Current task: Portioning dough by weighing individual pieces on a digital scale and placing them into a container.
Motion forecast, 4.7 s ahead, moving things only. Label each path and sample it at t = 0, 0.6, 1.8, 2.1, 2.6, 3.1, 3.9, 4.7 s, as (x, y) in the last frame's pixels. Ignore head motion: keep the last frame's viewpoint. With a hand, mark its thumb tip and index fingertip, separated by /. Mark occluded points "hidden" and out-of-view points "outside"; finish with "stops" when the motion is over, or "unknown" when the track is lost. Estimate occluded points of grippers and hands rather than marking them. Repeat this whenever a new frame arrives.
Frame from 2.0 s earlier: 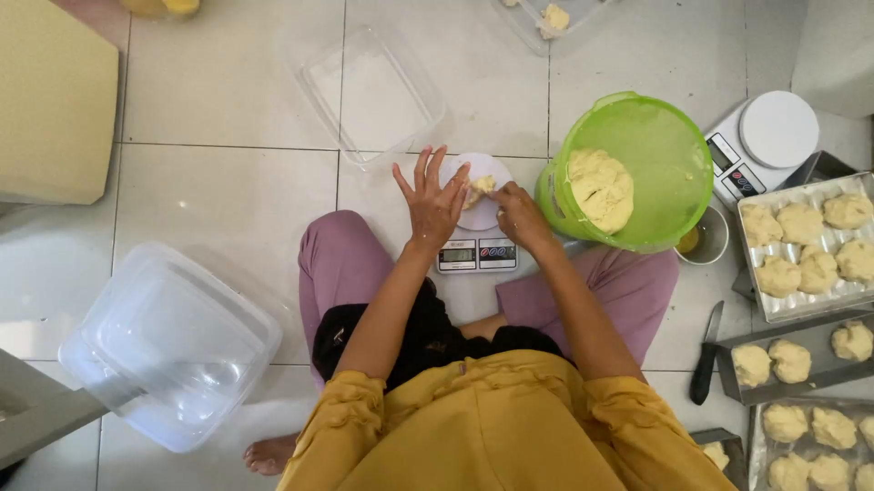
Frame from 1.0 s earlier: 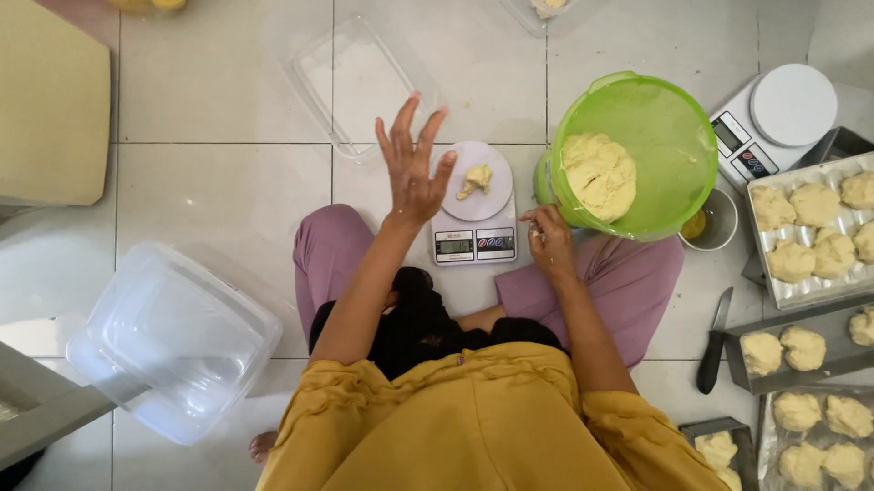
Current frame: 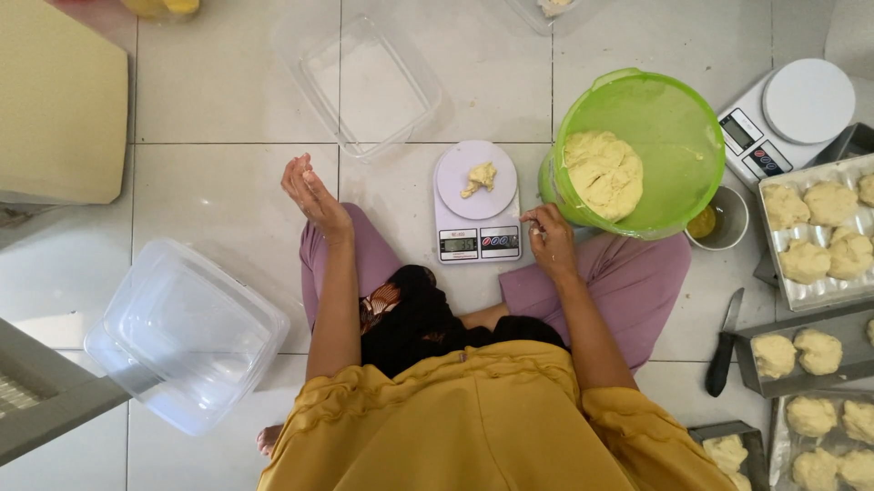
small pinch of dough: hidden hidden (610, 146) (614, 146) (637, 139) (677, 105) (554, 140) (455, 212)
left hand: (308, 175)/(311, 157) (305, 172)/(311, 154) (323, 162)/(332, 152) (456, 164)/(450, 144) (620, 167)/(623, 139) (619, 160)/(624, 129) (361, 184)/(354, 168) (461, 229)/(455, 210)
right hand: (536, 225)/(522, 223) (559, 232)/(543, 232) (605, 158)/(605, 141) (606, 161)/(608, 142) (632, 155)/(638, 134) (670, 129)/(682, 99) (576, 134)/(574, 70) (477, 254)/(485, 194)

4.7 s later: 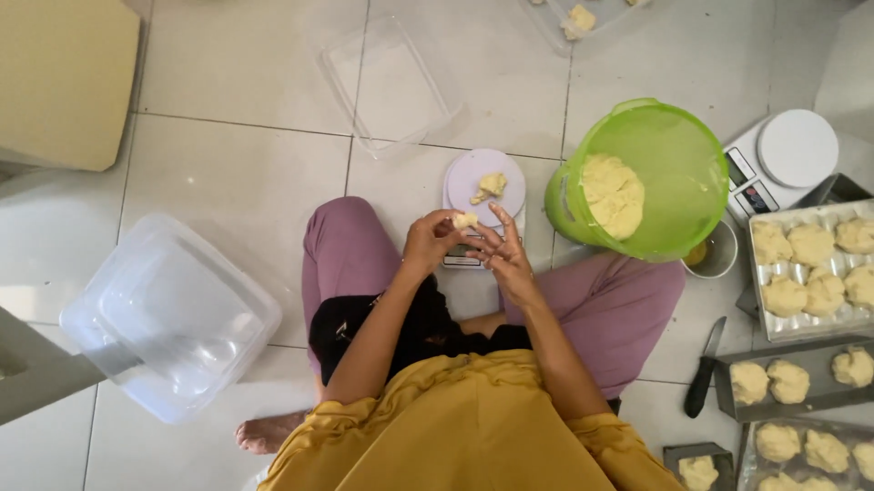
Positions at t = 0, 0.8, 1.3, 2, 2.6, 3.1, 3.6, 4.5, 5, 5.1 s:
small pinch of dough: (464, 220) (439, 226) (465, 246) (477, 234) (506, 170) hidden hidden hidden hidden hidden
left hand: (467, 237)/(462, 217) (442, 233)/(435, 226) (466, 261)/(466, 237) (456, 275)/(461, 211) (431, 216)/(393, 176) (435, 212)/(408, 177) (434, 212)/(410, 180) (432, 211)/(414, 184) stops
right hand: (483, 263)/(496, 205) (486, 260)/(479, 230) (495, 245)/(482, 239) (490, 242)/(489, 231) (499, 166)/(503, 172) (499, 201)/(495, 164) (503, 200)/(495, 171) (500, 176)/(485, 171) (505, 172)/(496, 169) (506, 172)/(496, 168)

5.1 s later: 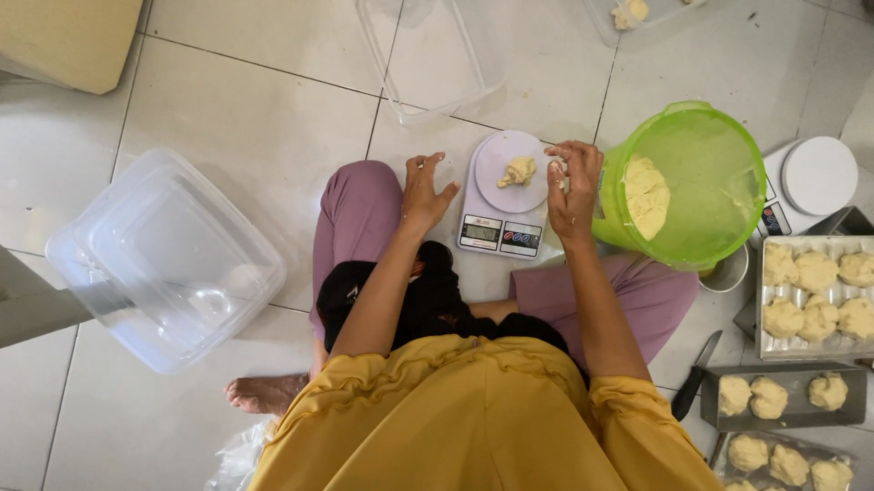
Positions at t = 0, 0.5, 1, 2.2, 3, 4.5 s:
tiny bit of dough: hidden hidden hidden (763, 141) (539, 155) hidden
right hand: (554, 159)/(542, 154) (673, 141)/(676, 136) (634, 185)/(633, 169) (757, 159)/(764, 144) (538, 158)/(533, 147) (534, 150)/(524, 153)

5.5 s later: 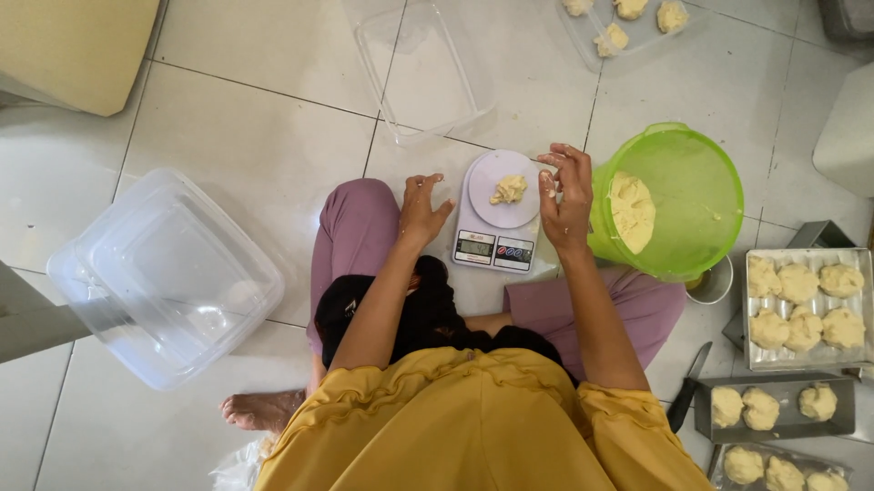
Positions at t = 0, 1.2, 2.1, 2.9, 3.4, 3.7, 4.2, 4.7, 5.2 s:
pale yellow dough piece: (509, 190) (509, 190) (497, 186) (510, 184) (501, 121) (454, 105) (452, 118) (457, 109) (457, 109)
left hand: (451, 204)/(442, 179) (445, 204)/(436, 178) (432, 165)/(426, 151) (422, 156)/(414, 139) stops
right hand: (544, 167)/(537, 156) (785, 176)/(778, 173) (493, 194)/(501, 174) (504, 188)/(510, 177) (492, 133)/(504, 103) (450, 116)/(451, 94) (449, 143)/(449, 95) (464, 110)/(452, 83) (465, 118)/(441, 86)

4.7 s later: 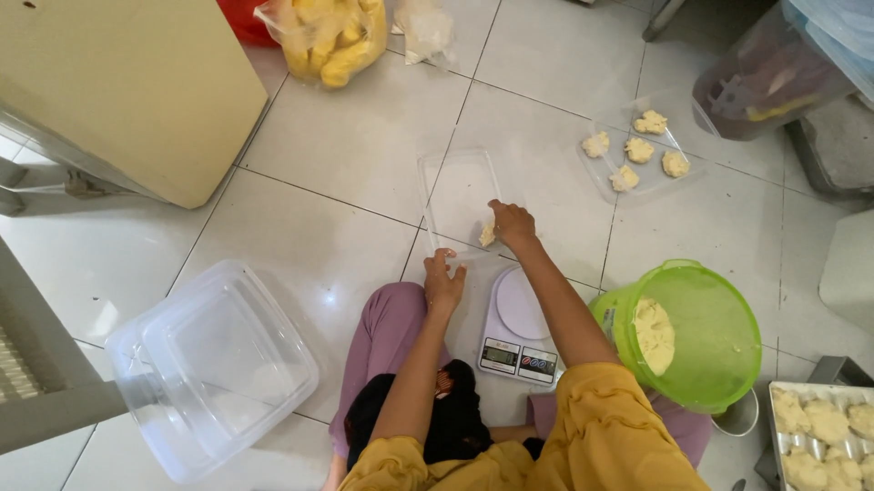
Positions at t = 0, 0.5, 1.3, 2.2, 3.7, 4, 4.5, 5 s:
pale yellow dough piece: hidden hidden hidden (651, 327) (760, 340) (729, 320) (733, 315) (719, 299)
left hand: (462, 265)/(455, 256) (463, 263)/(455, 252) (603, 332)/(614, 299) (653, 376)/(652, 352) (644, 365)/(644, 347) (704, 361)/(706, 307) (703, 326)/(706, 324) (744, 321)/(726, 318)
right hand: (500, 225)/(491, 202) (504, 234)/(485, 206) (649, 317)/(648, 284) (652, 345)/(642, 328) (753, 346)/(756, 336) (724, 338)/(721, 324) (774, 361)/(770, 318) (659, 327)/(670, 305)

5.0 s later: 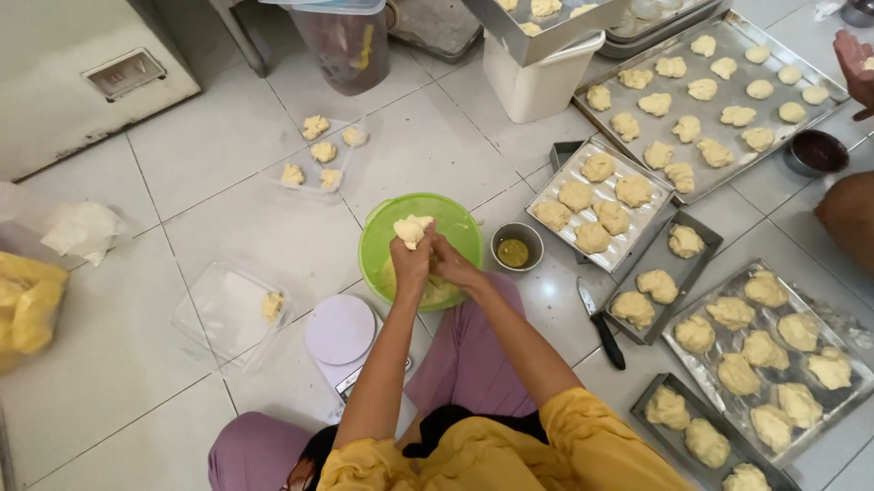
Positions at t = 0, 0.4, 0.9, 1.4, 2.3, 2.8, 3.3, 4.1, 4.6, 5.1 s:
pale yellow dough piece: (411, 229) (389, 228) (369, 228) (315, 229) (313, 316) (329, 319) (346, 314) (343, 326) (327, 334) (306, 350)
left hand: (435, 227)/(430, 233) (414, 216)/(409, 226) (388, 207)/(377, 223) (365, 233)/(334, 217) (363, 336)/(296, 290) (327, 376)/(294, 369) (306, 365)/(294, 359) stops
right hand: (425, 270)/(419, 247) (413, 268)/(410, 259) (411, 263)/(408, 251) (438, 282)/(435, 235) (321, 344)/(306, 309) (342, 331)/(331, 306) (357, 303)/(341, 299) (348, 324)/(348, 320) (345, 336)/(313, 316) (331, 329)/(301, 314)

